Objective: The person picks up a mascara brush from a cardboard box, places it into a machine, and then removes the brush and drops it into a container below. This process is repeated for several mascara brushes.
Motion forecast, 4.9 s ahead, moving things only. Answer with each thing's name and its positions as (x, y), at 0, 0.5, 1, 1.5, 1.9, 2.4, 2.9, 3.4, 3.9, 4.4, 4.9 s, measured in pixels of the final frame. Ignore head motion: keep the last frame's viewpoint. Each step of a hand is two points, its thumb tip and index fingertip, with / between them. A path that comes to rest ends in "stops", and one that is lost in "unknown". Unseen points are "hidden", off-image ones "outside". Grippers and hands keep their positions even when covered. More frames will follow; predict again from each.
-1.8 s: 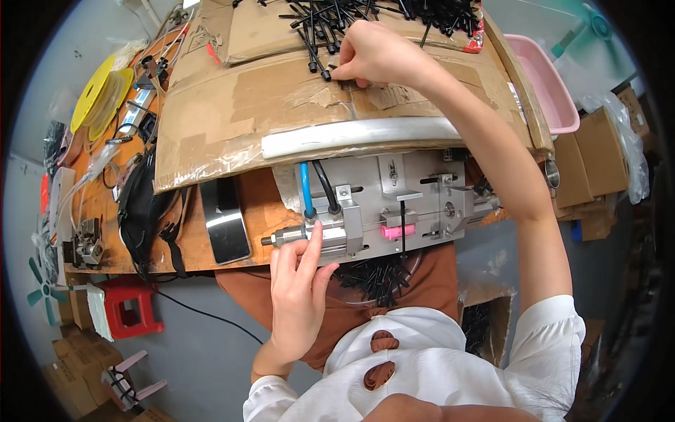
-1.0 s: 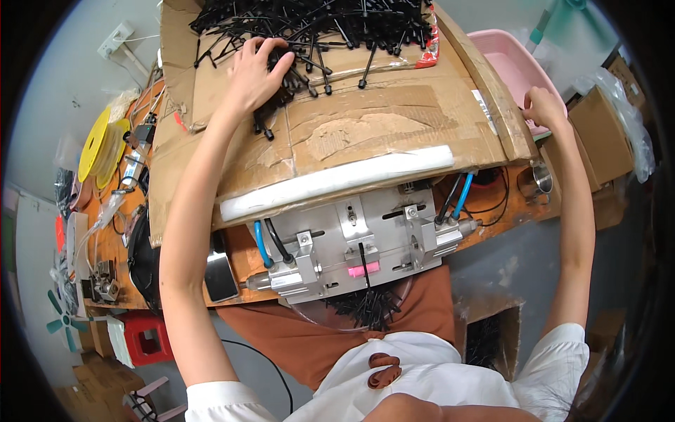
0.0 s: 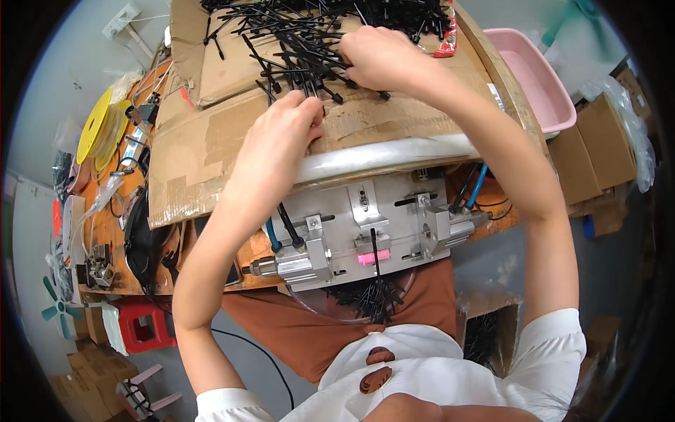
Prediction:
black mascara brush: (310, 89) (242, 63) (370, 243) hidden hidden hidden hidden hidden hidden hidden hidden
black mascara brush: hidden hidden (490, 118) (418, 256) (369, 254) hidden hidden hidden hidden hidden hidden
black mascara brush: hidden (272, 109) (272, 109) (272, 109) (267, 96) (371, 254) (371, 249) (375, 257) stops
black mascara brush: hidden hidden hidden hidden hidden hidden (350, 110) (370, 102) (439, 85) (463, 77) (504, 125)
black mascara brush: hidden hidden hidden hidden hidden hidden hidden (295, 108) (282, 134) (235, 106) (356, 254)
left hand: (317, 128)/(314, 114) (225, 96)/(237, 82) (374, 289)/(376, 253) (356, 270)/(359, 225) (278, 128)/(272, 113) (367, 299)/(374, 260) (365, 293)/(372, 252) (290, 106)/(282, 94) (285, 172)/(284, 156) (203, 131)/(211, 116) (354, 301)/(357, 262)
right hand: (351, 68)/(361, 60) (426, 20)/(413, 5) (497, 145)/(484, 123) (418, 277)/(419, 243) (376, 291)/(371, 258) (361, 78)/(358, 75) (421, 103)/(418, 93) (404, 98)/(405, 92) (474, 68)/(463, 75) (496, 66)/(478, 71) (517, 136)/(504, 116)

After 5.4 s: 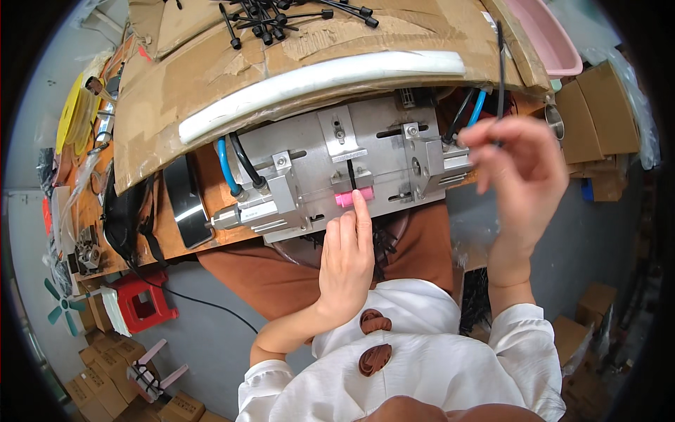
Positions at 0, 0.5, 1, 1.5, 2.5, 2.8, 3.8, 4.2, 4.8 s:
black mascara brush: (501, 84) (356, 191) hidden hidden hidden hidden hidden hidden hidden
black mascara brush: (229, 26) (229, 26) (224, 17) (199, 73) (354, 186) (363, 191) hidden hidden hidden
black mascara brush: hidden hidden hidden hidden hidden hidden (454, 14) (480, 55) (355, 193)
black mascara brush: hidden hidden hidden hidden hidden hidden (337, 188) (353, 188) hidden
left hand: (353, 238)/(357, 192) (334, 259)/(324, 212) (241, 46)/(236, 27) (198, 124)/(200, 108) (360, 237)/(359, 192) (305, 169)/(325, 114) (356, 236)/(343, 194) (366, 233)/(360, 193) (288, 16)/(289, 3)
right hand: (473, 148)/(485, 117) (365, 237)/(357, 195) (340, 17)/(334, 8) (326, 11)/(318, 3) outside outside (490, 27)/(471, 17) (502, 107)/(488, 83) (361, 238)/(355, 196)

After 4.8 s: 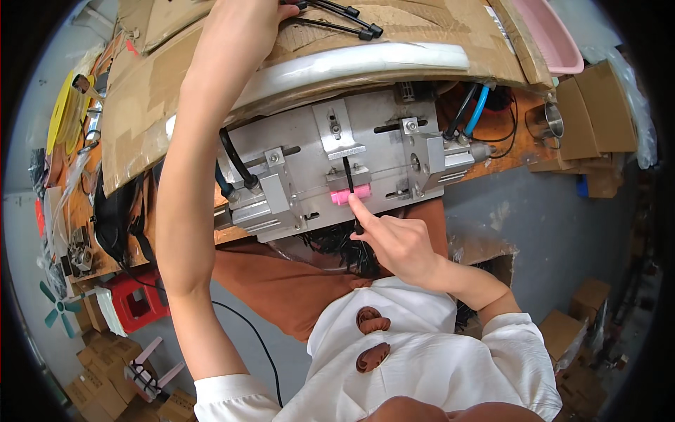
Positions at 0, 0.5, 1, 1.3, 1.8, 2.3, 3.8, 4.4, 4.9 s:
black mascara brush: hidden (256, 70) (345, 191) (353, 185) hidden hidden hidden hidden hidden
black mascara brush: hidden hidden hidden (499, 14) (350, 192) (351, 195) hidden hidden hidden
black mascara brush: hidden hidden hidden hidden hidden hidden (282, 15) (193, 33) (338, 194)
left hand: (283, 8)/outside (272, 82)/(263, 63) (346, 243)/(346, 199) (354, 236)/(356, 191) (223, 38)/(227, 13) (207, 112)/(206, 79) (274, 31)/(270, 3) (175, 69)/(180, 43) (334, 248)/(340, 202)
right hand: (358, 237)/(352, 195) (374, 84)/(367, 48) outside (502, 56)/(488, 32) (357, 241)/(355, 201) (385, 87)/(394, 53) (326, 29)/outside outside (500, 46)/(472, 21)

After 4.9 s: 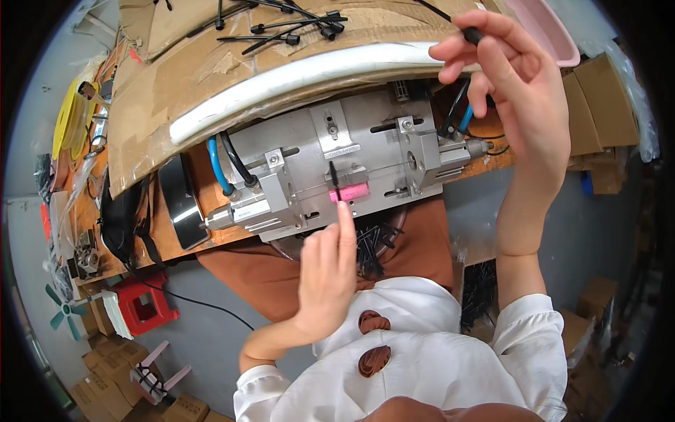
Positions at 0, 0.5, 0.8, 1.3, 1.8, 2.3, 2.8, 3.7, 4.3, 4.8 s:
black mascara brush: (337, 192) (349, 185) hidden hidden hidden hidden hidden hidden hidden hidden
black mascara brush: (441, 14) (481, 89) (365, 189) (355, 189) (348, 192) hidden hidden hidden hidden hidden
black mascara brush: hidden hidden hidden (246, 5) (320, 186) (350, 180) hidden hidden hidden hidden
black mascara brush: hidden hidden hidden hidden hidden (444, 106) (350, 190) hidden hidden hidden
black mascara brush: (258, 39) (258, 39) (258, 39) (258, 39) (258, 39) (258, 39) (275, 53) (358, 191) hidden hidden
black mascara brush: hidden hidden hidden hidden hidden hidden hidden (388, 180) (350, 206) hidden
black mascara brush: hidden hidden hidden hidden hidden hidden hidden (262, 13) (298, 172) (345, 184)
black mascara brush: hidden hidden hidden hidden (296, 19) (296, 19) (296, 19) (296, 19) (296, 19) (391, 37)
left hand: (334, 246)/(339, 199) (347, 237)/(350, 190) (275, 97)/(296, 53) (219, 37)/(229, 13) (325, 235)/(314, 190) (354, 222)/(349, 175) (290, 67)/(274, 57) (307, 123)/(301, 75) (321, 226)/(312, 186) (354, 231)/(352, 185)
right hand: (485, 38)/(458, 16) (453, 160)/(464, 124) (374, 237)/(368, 196) (372, 231)/(357, 193) outside (418, 177)/(428, 144) (362, 235)/(351, 195) (391, 228)/(389, 190) (327, 88)/(331, 43) (397, 118)/(393, 86)

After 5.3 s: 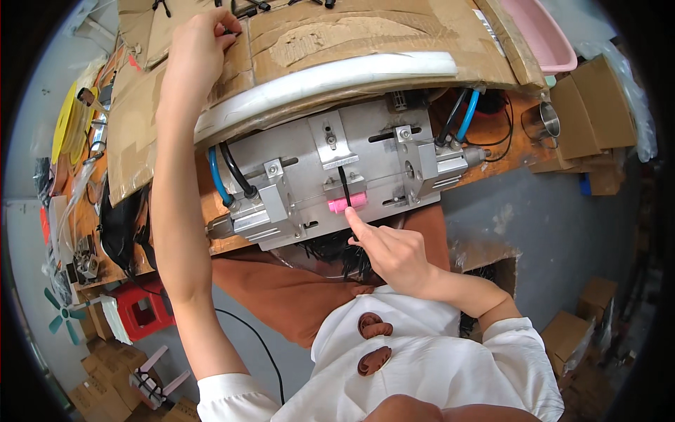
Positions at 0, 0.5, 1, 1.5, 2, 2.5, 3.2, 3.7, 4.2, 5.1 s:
black mascara brush: (219, 21) (217, 72) (189, 51) (282, 174) (348, 197) hidden hidden hidden hidden hidden
black mascara brush: hidden hidden hidden hidden (494, 56) (349, 198) hidden hidden hidden hidden
black mascara brush: hidden hidden hidden hidden hidden hidden (264, 27) (328, 197) (345, 194) hidden
black mascara brush: hidden hidden hidden hidden hidden hidden hidden (431, 27) (458, 101) (354, 201)
left hand: (222, 37)/(228, 22) (220, 114)/(226, 96) (198, 90)/(204, 70) (298, 228)/(295, 178) (345, 246)/(350, 200) (318, 259)/(306, 214) (232, 49)/(238, 34) (333, 248)/(327, 203) (356, 239)/(350, 198) (292, 198)/(292, 137)
right hand: (361, 238)/(351, 206) outside (344, 1)/outside outside (509, 135)/(496, 84) (358, 244)/(351, 206) (357, 22)/(352, 7) (445, 34)/(421, 19) (438, 175)/(449, 140) (380, 37)/(385, 26)

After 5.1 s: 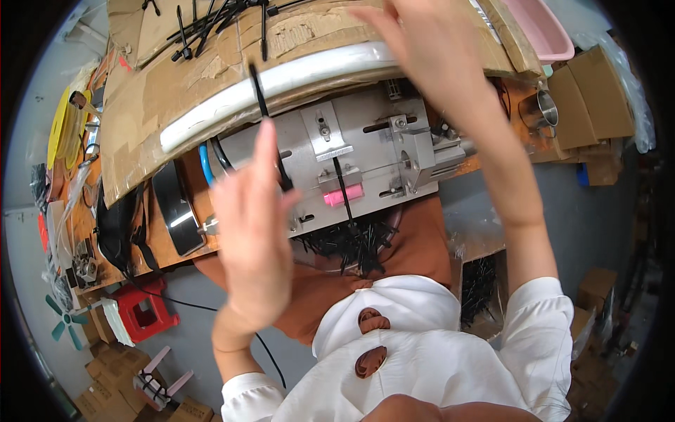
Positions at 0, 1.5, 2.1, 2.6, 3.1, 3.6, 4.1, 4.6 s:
black mascara brush: hidden hidden hidden (248, 34) (249, 72) (339, 184) (350, 191) hidden
black mascara brush: hidden hidden hidden hidden hidden (469, 33) (365, 189) (345, 211)
black mascara brush: hidden hidden hidden hidden (198, 53) (198, 53) (198, 53) (214, 127)
left hand: (282, 193)/(277, 130) (329, 242)/(327, 194) (240, 143)/(249, 96) (207, 55)/(221, 30) (211, 121)/(218, 100) (352, 230)/(344, 191) (239, 128)/(240, 90) (247, 188)/(224, 126)
right hand: (365, 28)/(370, 16) (382, 227)/(390, 174) (344, 62)/(311, 35) (328, 0)/outside outside (474, 82)/(462, 60) (370, 235)/(365, 193) (341, 166)/(319, 128)

